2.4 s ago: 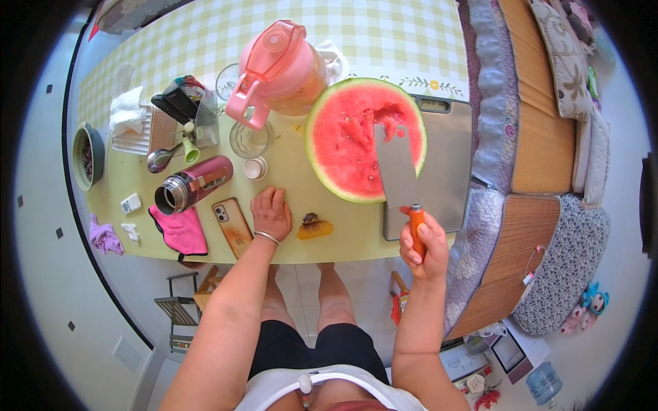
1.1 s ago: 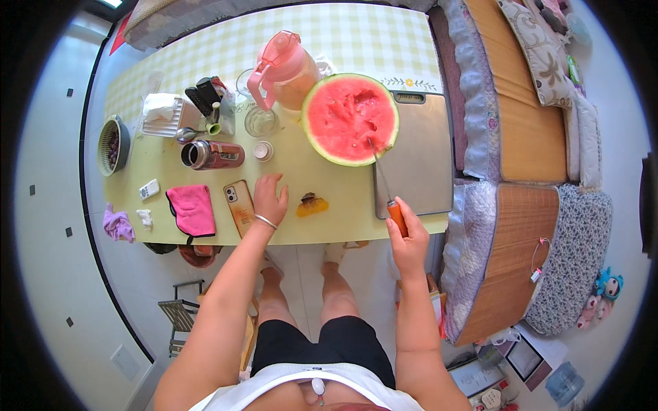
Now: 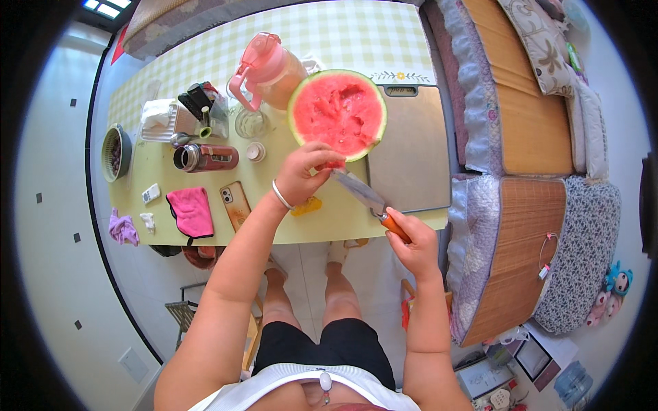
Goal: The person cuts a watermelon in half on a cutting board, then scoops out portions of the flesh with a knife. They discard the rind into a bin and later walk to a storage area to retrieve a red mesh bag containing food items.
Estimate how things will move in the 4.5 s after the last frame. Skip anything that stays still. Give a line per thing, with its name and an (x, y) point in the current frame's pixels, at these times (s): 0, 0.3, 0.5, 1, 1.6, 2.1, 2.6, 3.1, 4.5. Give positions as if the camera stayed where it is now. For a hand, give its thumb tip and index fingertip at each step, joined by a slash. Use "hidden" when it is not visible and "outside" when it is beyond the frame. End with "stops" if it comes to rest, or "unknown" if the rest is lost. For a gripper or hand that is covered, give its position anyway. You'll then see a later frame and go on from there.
knife with orange handle: (370, 201) (412, 202) (415, 187) (410, 166) stops
small piece of watermelon flesh: (332, 164) (319, 157) (308, 172) (238, 279) hidden hidden hidden hidden hidden
small piece of watermelon flesh: hidden hidden hidden hidden hidden hidden (337, 103) (342, 132) hidden
left hand: (329, 170)/(340, 154) (312, 162)/(311, 150) (300, 178)/(302, 165) (233, 281)/(234, 273) (208, 280)/(210, 279) (255, 281)/(257, 279) (261, 270)/(265, 269) (255, 282)/(258, 281) (269, 153)/(285, 146)
right hand: (392, 233)/(392, 210) (410, 231)/(417, 211) (410, 216)/(423, 201) (368, 217)/(376, 198) (345, 221)/(352, 210) (331, 112)/(348, 98) (333, 108)/(343, 100) (331, 140)/(337, 133) (404, 157)/(402, 149)

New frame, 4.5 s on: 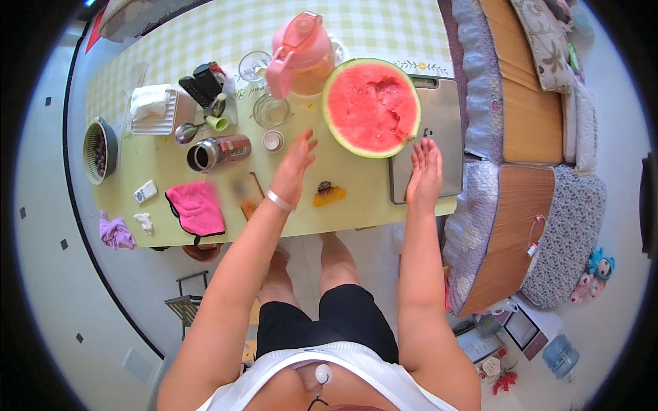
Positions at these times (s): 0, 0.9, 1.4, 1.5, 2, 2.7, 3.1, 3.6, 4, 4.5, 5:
watermelon half: (371, 108) (343, 189) (215, 296) (207, 292) (191, 273) (184, 287) (215, 289) (379, 161) (426, 106) (427, 95) (418, 99)
left hand: (300, 144)/(311, 135) (266, 180)/(302, 161) (185, 315)/(202, 289) (180, 307)/(192, 289) (155, 270)/(172, 269) (159, 299)/(168, 287) (176, 307)/(196, 283) (308, 142)/(340, 137) (377, 71)/(394, 78) (360, 83)/(367, 91) (255, 171)/(313, 161)
right hand: (434, 152)/(428, 141) (406, 165)/(383, 157) (229, 260)/(228, 255) (218, 257)/(217, 260) (205, 250)/(202, 255) (190, 262)/(188, 265) (223, 262)/(216, 250) (439, 147)/(418, 128) (467, 100)/(450, 89) (472, 109)/(453, 99) (464, 158)/(455, 150)

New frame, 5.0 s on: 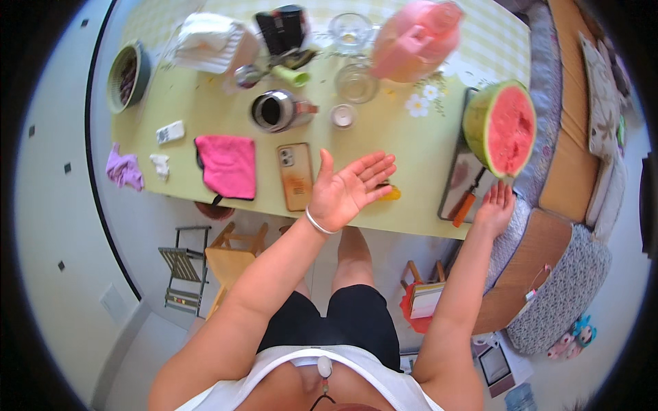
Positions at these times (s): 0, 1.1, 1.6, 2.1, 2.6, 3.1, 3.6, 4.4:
dark red thermos: (281, 110) (287, 112) (198, 228) (214, 225) (216, 218) (215, 218) (182, 224) (178, 188)
watermelon rind slice: (216, 191) (216, 191) (216, 191) (216, 191) (216, 191) (216, 191) (216, 191) (199, 196)
left hand: (322, 147)/(386, 155) (202, 249)/(223, 239) (205, 226)/(210, 223) (208, 205)/(213, 201) (209, 199)/(211, 195) (212, 197)/(214, 194) (212, 201)/(207, 204) (203, 198)/(211, 201)
right hand: (515, 197)/(507, 186) (287, 108)/(315, 84) (208, 234)/(198, 198) (222, 232)/(213, 211) (222, 225)/(216, 206) (221, 226)/(216, 207) (185, 236)/(179, 208) (181, 200)/(174, 174)

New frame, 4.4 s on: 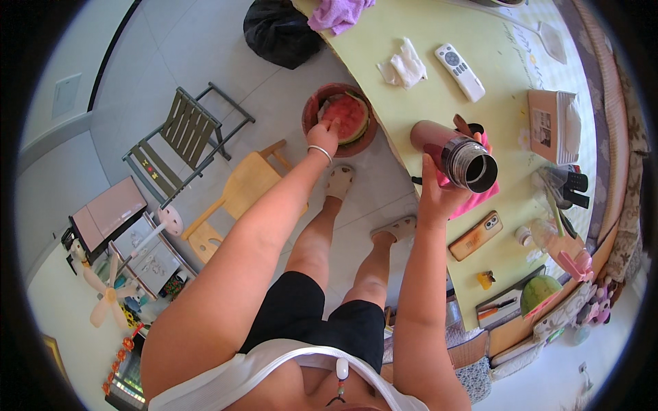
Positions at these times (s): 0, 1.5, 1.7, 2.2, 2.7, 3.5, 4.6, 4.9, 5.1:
watermelon rind slice: (347, 116) (355, 101) stops
stained paper tissue: hidden (327, 118) (340, 123) (347, 119) (352, 122) (336, 119) (350, 116) stops
left hand: (338, 119)/(334, 127) (327, 151)/(322, 139) (338, 150)/(333, 131) (346, 137)/(346, 122) (349, 132)/(347, 118) (344, 137)/(346, 129) (324, 97)/(351, 108) (314, 100)/(356, 105) (319, 113)/(360, 116)
right hand: (426, 156)/(472, 142) (418, 194)/(429, 176) (419, 195)/(430, 177) (420, 195)/(432, 178) (423, 197)/(435, 180) (420, 197)/(431, 180) (417, 191)/(428, 175) stops

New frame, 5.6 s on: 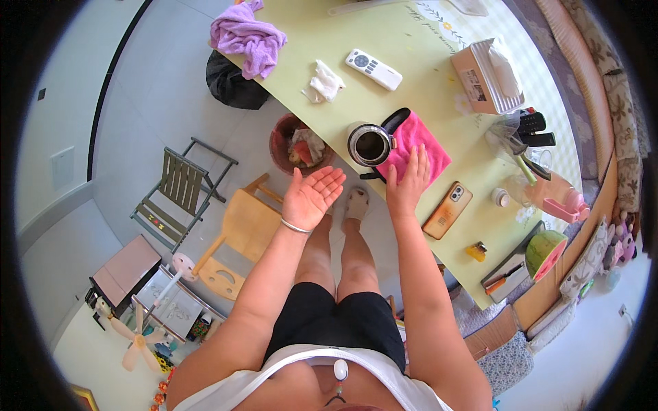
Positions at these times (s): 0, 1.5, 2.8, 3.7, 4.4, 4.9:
crumpled white tissue: (325, 81) (303, 127) hidden (334, 83) stops
left hand: (294, 167)/(330, 167) (300, 137)/(309, 121) (316, 188)/(318, 168) (281, 233)/(272, 216) (300, 347)/(303, 347) (294, 355)/(299, 354)
right hand: (394, 166)/(413, 147) (321, 163)/(314, 158) (331, 166)/(304, 169) (401, 245)/(391, 247) (450, 236)/(443, 239) (389, 279)/(388, 282)

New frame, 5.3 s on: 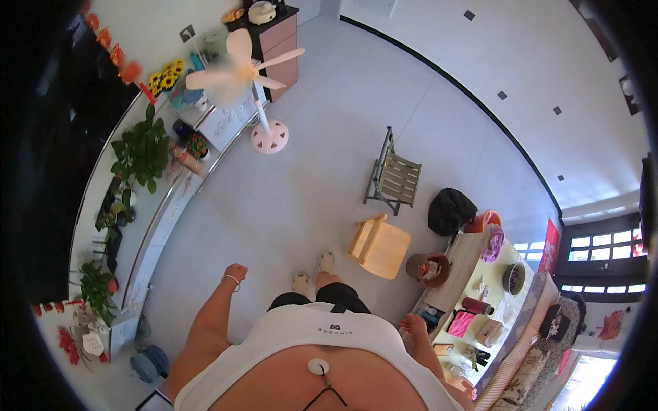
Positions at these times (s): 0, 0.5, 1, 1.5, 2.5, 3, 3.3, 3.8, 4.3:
left hand: (248, 268)/(247, 272) (249, 233)/(245, 241) (315, 123)/(311, 124) (360, 58)/(356, 54) (333, 9)/(328, 9) (316, 11)/(308, 14) (302, 7)/(295, 11) outside/(278, 1) (267, 0)/(263, 4)
right hand: (410, 313)/(405, 317) (416, 244)/(413, 247) (427, 189)/(424, 192) (443, 148)/(443, 151) (419, 39)/(420, 42) outside outside outside outside

